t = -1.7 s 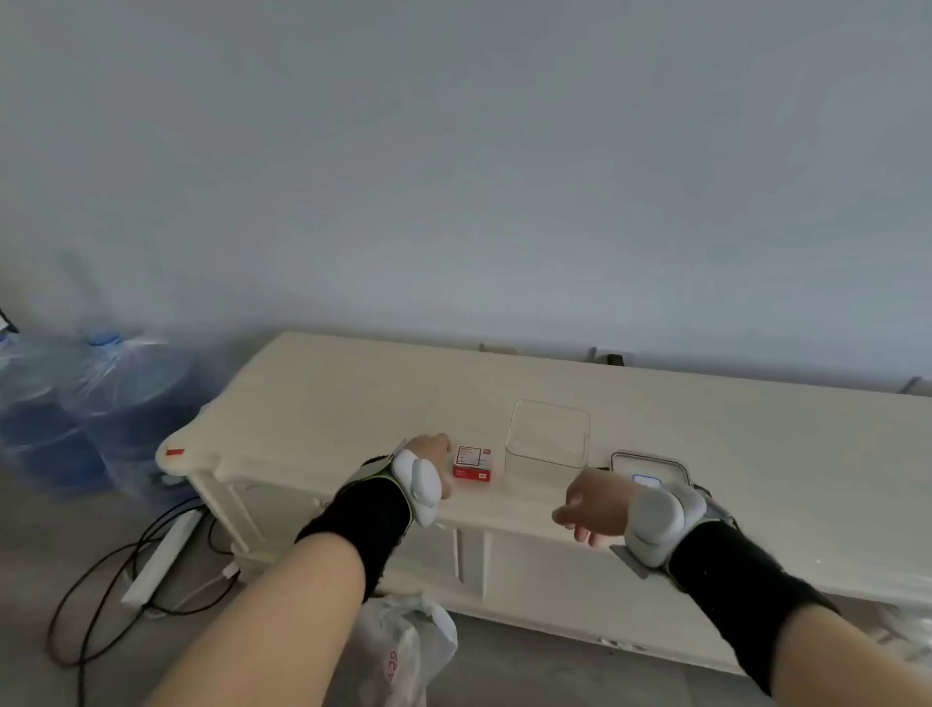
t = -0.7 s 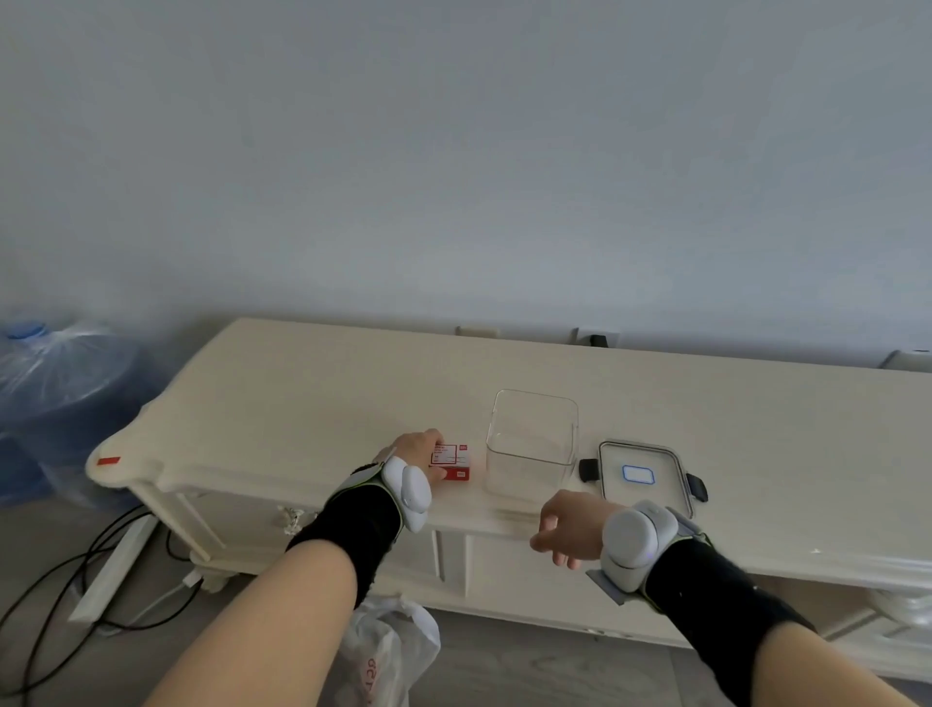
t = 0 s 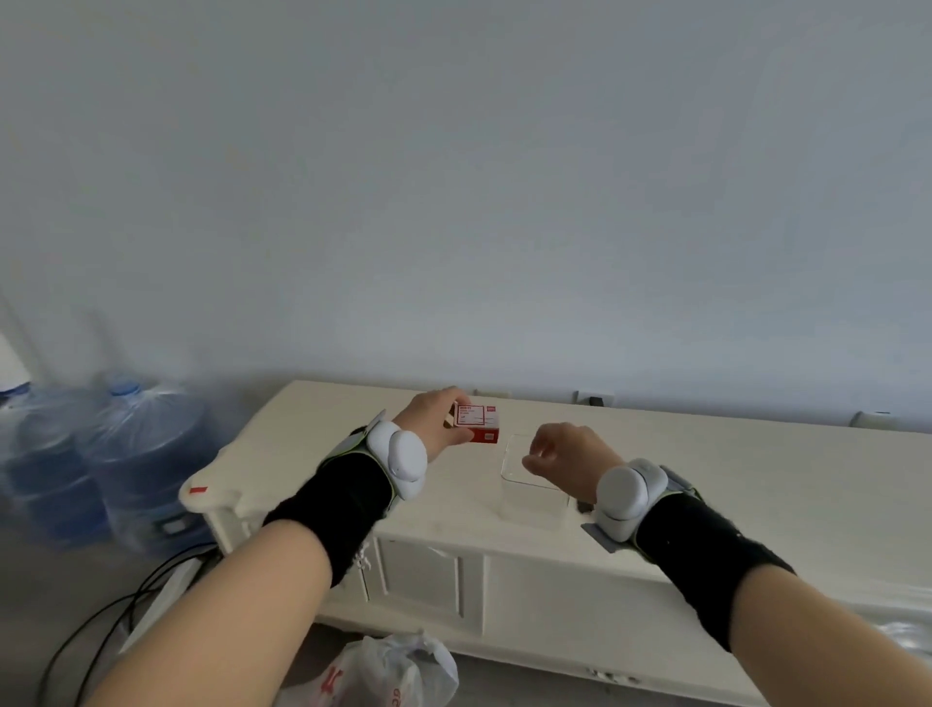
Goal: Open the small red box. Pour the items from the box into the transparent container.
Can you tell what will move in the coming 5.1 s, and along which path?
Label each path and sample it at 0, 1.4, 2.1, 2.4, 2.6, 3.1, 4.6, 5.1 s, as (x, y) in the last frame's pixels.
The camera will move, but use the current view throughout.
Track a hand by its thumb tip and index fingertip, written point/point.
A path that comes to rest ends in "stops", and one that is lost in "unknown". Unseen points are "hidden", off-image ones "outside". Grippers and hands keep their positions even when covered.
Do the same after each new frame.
small red cardboard box: (475, 423) (525, 461) (536, 466) (536, 474) (533, 478) (530, 467) (543, 433) (518, 412)
bunch of metal paper clips: hidden hidden (538, 469) (538, 480) (537, 477) (533, 469) (532, 505) (532, 505)
left hand: (468, 432)/(466, 406) (514, 476)/(518, 444) (527, 493)/(531, 440) (541, 501)/(535, 457) (546, 488)/(531, 458) (517, 447)/(530, 449) (510, 432)/(520, 421) (492, 414)/(484, 390)
right hand: (528, 457)/(533, 458) (519, 470)/(531, 463) (549, 421)/(538, 454) (533, 468)/(537, 459) (536, 477)/(537, 463) (558, 475)/(545, 462) (568, 437)/(554, 415) (542, 422)/(544, 387)

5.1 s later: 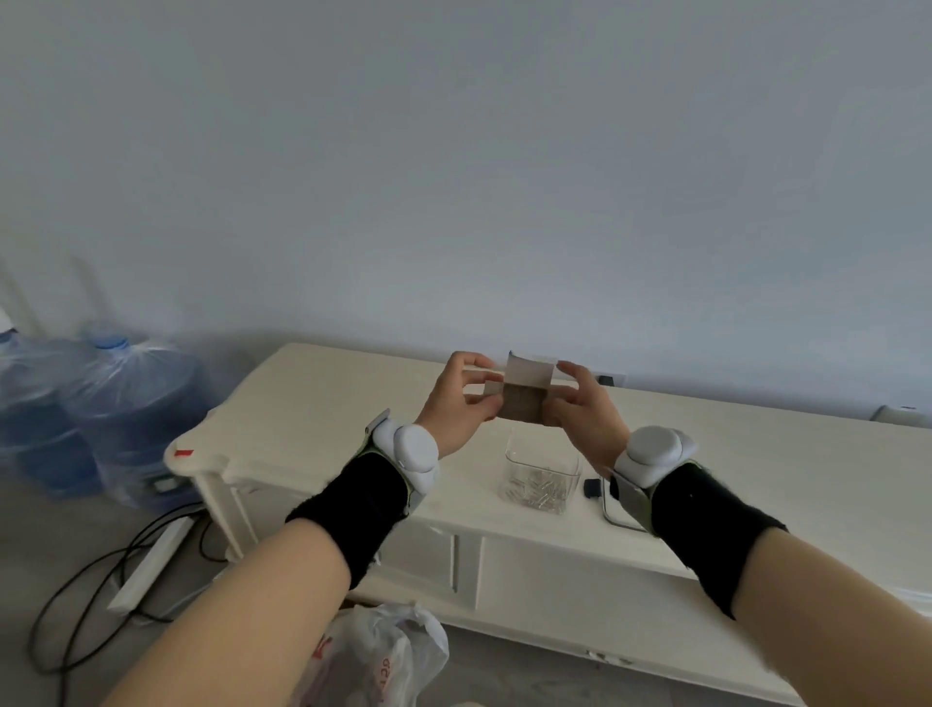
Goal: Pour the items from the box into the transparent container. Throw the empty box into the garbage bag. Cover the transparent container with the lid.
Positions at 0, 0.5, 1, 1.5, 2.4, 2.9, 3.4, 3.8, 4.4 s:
small red cardboard box: (523, 394) (381, 484) (318, 636) outside outside hidden hidden hidden hidden
clear square lid with black clasps: (629, 501) (629, 501) (629, 501) (629, 501) (629, 501) (629, 501) (635, 500) (651, 463) (559, 420)
left hand: (497, 397)/(490, 369) (320, 519)/(325, 508) (238, 679)/(237, 671) (213, 669)/(201, 685) (465, 452)/(472, 454) (626, 478)/(634, 478) (615, 471)/(625, 470) (602, 449)/(608, 446) (518, 408)/(517, 403)
right hand: (551, 407)/(555, 368) (379, 533)/(367, 518) (299, 674)/(297, 669) (317, 627)/(312, 650) (634, 444)/(620, 449) (679, 546)/(676, 494) (639, 550)/(626, 470) (660, 506)/(651, 423) (569, 462)/(555, 377)

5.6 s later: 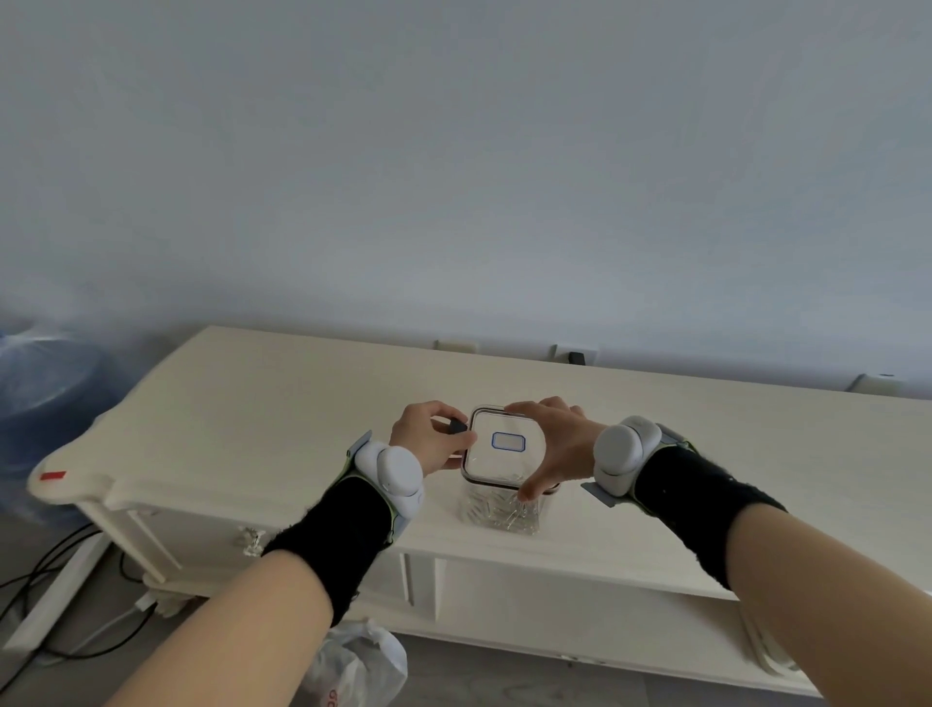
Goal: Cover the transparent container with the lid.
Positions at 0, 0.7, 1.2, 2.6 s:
right hand: (516, 496)/(504, 407) (520, 500)/(508, 397) (514, 459)/(530, 402) (554, 448)/(567, 475)

